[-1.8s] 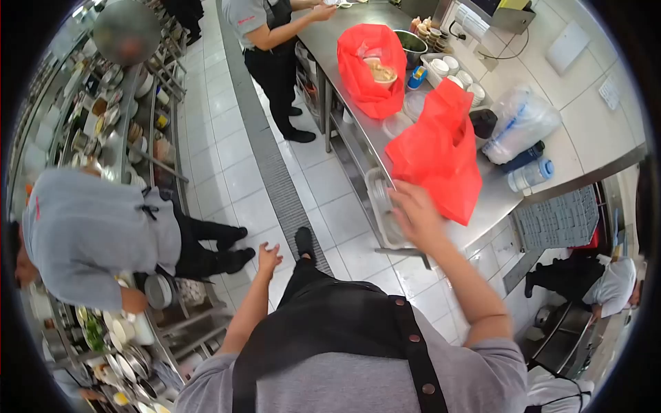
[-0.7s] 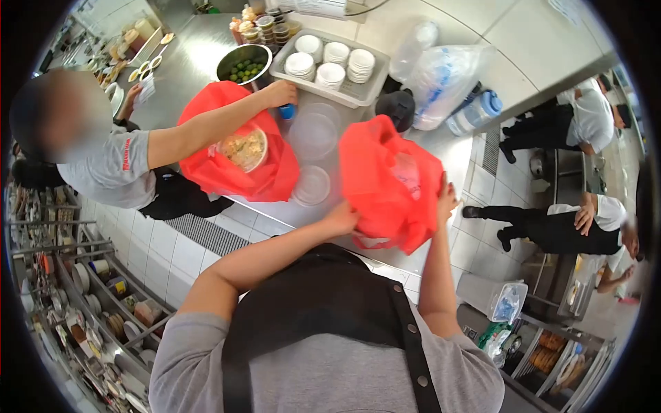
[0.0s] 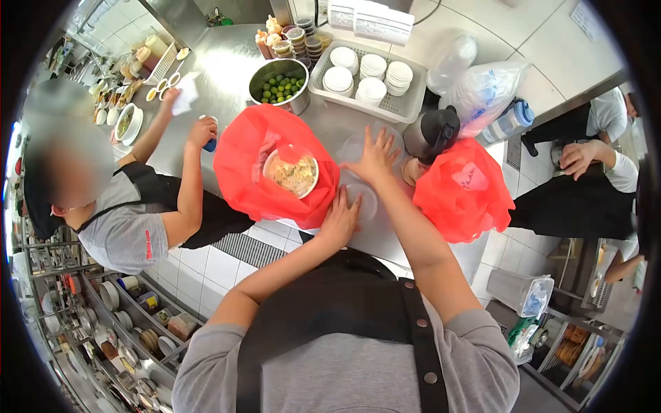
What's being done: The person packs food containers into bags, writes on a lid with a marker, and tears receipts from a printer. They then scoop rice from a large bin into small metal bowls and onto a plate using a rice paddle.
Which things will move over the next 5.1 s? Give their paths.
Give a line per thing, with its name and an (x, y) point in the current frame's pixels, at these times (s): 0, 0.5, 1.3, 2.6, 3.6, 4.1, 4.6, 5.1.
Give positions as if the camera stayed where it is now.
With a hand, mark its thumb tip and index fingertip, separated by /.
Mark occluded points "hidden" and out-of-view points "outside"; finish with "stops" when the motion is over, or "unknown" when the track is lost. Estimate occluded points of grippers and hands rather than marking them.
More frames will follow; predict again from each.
open red bag holding a food tub: (277, 165) (277, 165) (276, 171) (301, 149) (301, 149) (301, 149) hidden hidden
large clear plastic lid: (370, 152) (369, 145) (343, 145) (343, 145) hidden hidden hidden hidden
small clear plastic lid: (357, 203) (348, 204) (359, 189) (359, 189) hidden hidden hidden hidden
printed paper receipt: (380, 23) (380, 23) (380, 23) (350, 30) (283, 36) hidden hidden hidden
translucent plastic storage bin: hidden hidden hidden hidden hidden hidden (95, 224) (155, 180)
left hand: (358, 226)/(358, 194) (346, 225)/(345, 197) (226, 150)/(245, 146) (241, 185)/(239, 178) outside unknown
right hand: (348, 164)/(366, 127) (357, 161)/(378, 124) (293, 183)/(312, 166) (367, 57)/(366, 45) (199, 176)/(192, 163) (142, 231)/(140, 228) (174, 219)/(174, 215) (184, 168)/(184, 163)

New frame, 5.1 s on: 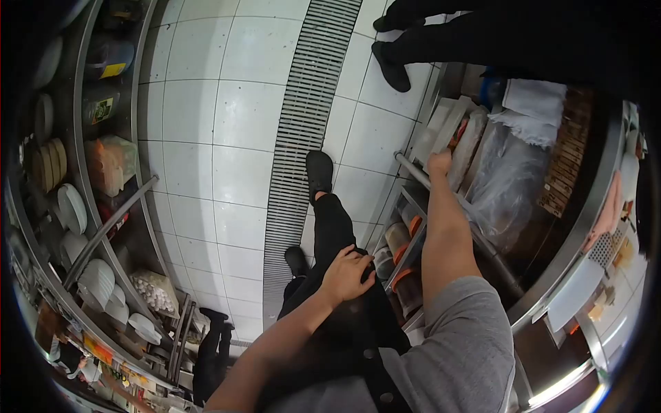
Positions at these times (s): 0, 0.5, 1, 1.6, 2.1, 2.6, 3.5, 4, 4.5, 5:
translucent plastic storage bin: (444, 134) (437, 120) (432, 123) (432, 123) (432, 123) (432, 123) (432, 123) (432, 123) (432, 123) (425, 120)
pink cloth: hidden (452, 124) (444, 126) (434, 153) (416, 131) (416, 131) (416, 131) (417, 141) (425, 144) (414, 128)
red and blue scissors: hidden (443, 119) (436, 110) (419, 143) (412, 141) (412, 141) hidden hidden hidden hidden
teal packet: hidden hidden hidden (449, 129) (444, 124) (462, 129) (426, 103) stops
white pack of bags with blue print: hidden hidden hidden hidden hidden (440, 109) (410, 170) (376, 249) (371, 242) (369, 246)
left hand: (372, 273)/(373, 260) (382, 269)/(381, 262) (380, 271)/(376, 262) (376, 265)/(376, 257) (376, 263)/(376, 256) (375, 260)/(375, 251) (376, 259)/(371, 236) (369, 267)/(374, 249) (364, 261)/(367, 243) (361, 265)/(365, 247)
right hand: (434, 153)/(443, 152) (402, 139)/(412, 137) (439, 116)/(448, 94) (421, 148)/(426, 151) (427, 113)/(427, 113) (444, 126)/(447, 125) (409, 189)/(419, 178) (422, 143)/(432, 141) (438, 127)/(432, 129) (425, 118)/(440, 119)

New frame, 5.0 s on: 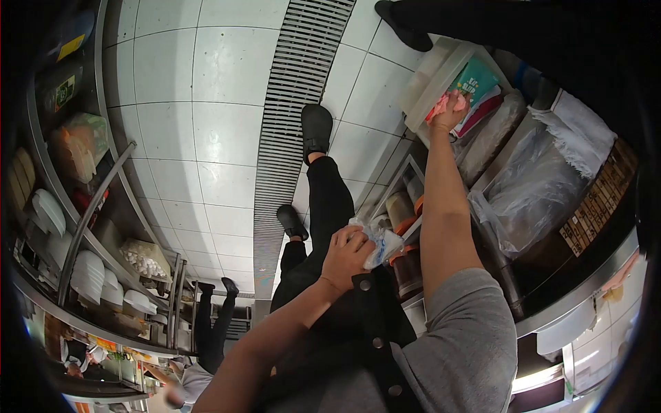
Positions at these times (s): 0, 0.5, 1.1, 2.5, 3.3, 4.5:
translucent plastic storage bin: (452, 91) (460, 99) (475, 110) hidden hidden hidden
white pack of bags with blue print: (378, 244) (382, 247) (388, 249) outside (405, 400) (403, 390)
clear plastic wrapper: hidden hidden hidden outside (403, 402) outside
left hand: (367, 263)/(374, 246) (373, 262)/(380, 246) (378, 266)/(383, 251) outside (404, 406)/(415, 397) (405, 397)/(411, 390)
right hand: (455, 91)/(468, 93) (443, 107)/(457, 89) (453, 129)/(455, 122) outside (400, 404)/(405, 402) outside

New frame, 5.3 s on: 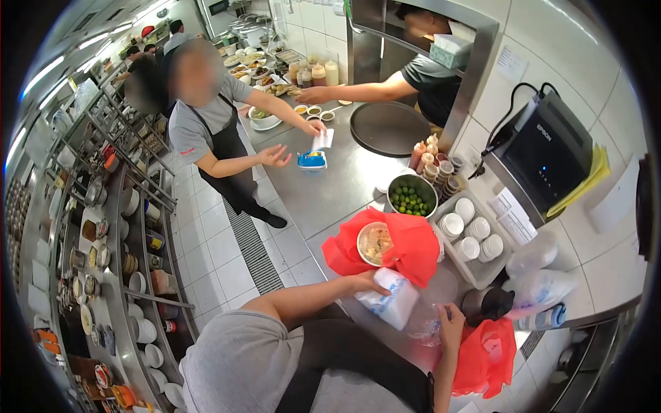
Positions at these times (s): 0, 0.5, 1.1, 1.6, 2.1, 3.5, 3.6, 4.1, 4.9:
white pack of bags with blue print: (388, 297) (385, 240) (384, 297) (380, 289) stops
clear plastic wrapper: (426, 324) (403, 264) (418, 279) (428, 289) (458, 253) hidden hidden hidden hidden
left hand: (389, 297)/(395, 282) (394, 215)/(419, 202) (417, 109)/(420, 96) (325, 199)/(329, 194) (256, 298)/(255, 292) (191, 263)/(191, 262) (189, 246)/(190, 244) (155, 183)/(155, 180) (167, 144)/(165, 146)
right hand: (438, 308)/(438, 309) (388, 270)/(396, 263) (386, 301)/(390, 307) (444, 270)/(458, 272) (451, 270)/(458, 265) (254, 196)/(257, 188) (253, 226)/(256, 220) (243, 154)/(244, 156) (199, 149)/(203, 149)

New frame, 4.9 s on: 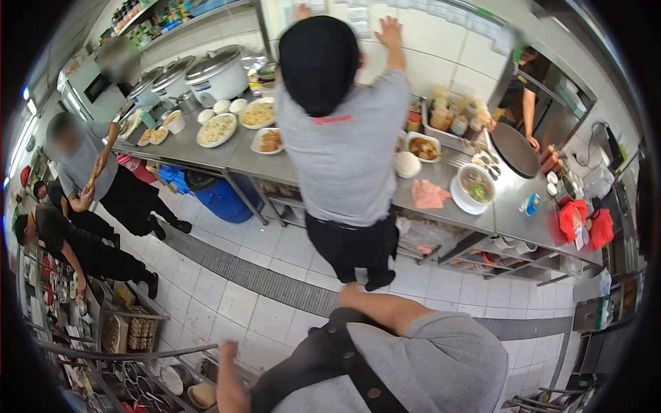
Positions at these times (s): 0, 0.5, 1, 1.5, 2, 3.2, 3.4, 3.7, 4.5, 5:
white paper tub of fried food: (175, 122) (175, 122) (175, 122) (176, 120) (197, 124) (421, 357) (470, 367) (514, 373) (583, 254) (585, 238)
left hand: (241, 341)/(241, 346) (182, 199)/(182, 198) (166, 131)/(169, 134) (170, 126)/(174, 127) (193, 119)/(199, 121) (419, 339)/(417, 334) (467, 350)/(465, 347) (513, 359)/(510, 357) (580, 251)/(578, 252) (581, 241)/(580, 246)
right hand: (341, 303)/(341, 298) (336, 280)/(340, 277) (244, 219)/(250, 218) (241, 250)/(246, 254) (229, 201)/(233, 205) (431, 348)/(440, 354) (483, 355)/(485, 359) (530, 366)/(528, 367) (589, 291)/(590, 287) (587, 227)/(586, 224)

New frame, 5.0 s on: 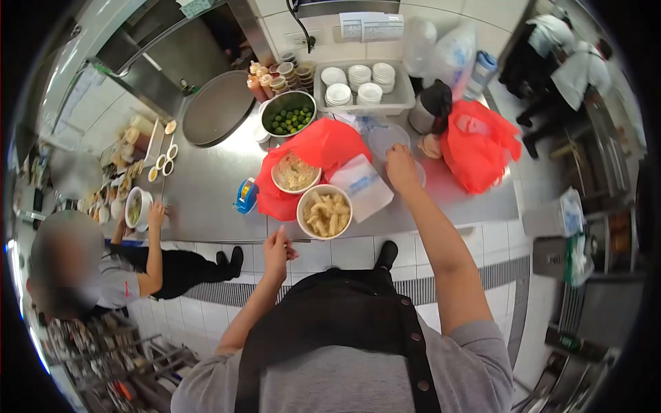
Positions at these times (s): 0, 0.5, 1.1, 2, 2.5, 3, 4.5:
large clear plastic lid: (388, 141) (392, 131) (386, 136) (319, 211) (322, 213) (332, 206) (330, 207)
left hand: (284, 228)/(288, 237) (384, 169)/(381, 173) (359, 171)/(358, 170) (308, 225)/(301, 217) (320, 217)/(313, 189) (356, 217)/(331, 183) (357, 214)/(317, 190)
right hand: (387, 164)/(387, 157) (402, 149)/(405, 144) (412, 164)/(413, 155) (321, 239)/(304, 192) (326, 238)/(314, 187) (343, 190)/(343, 191) (334, 189)/(334, 188)

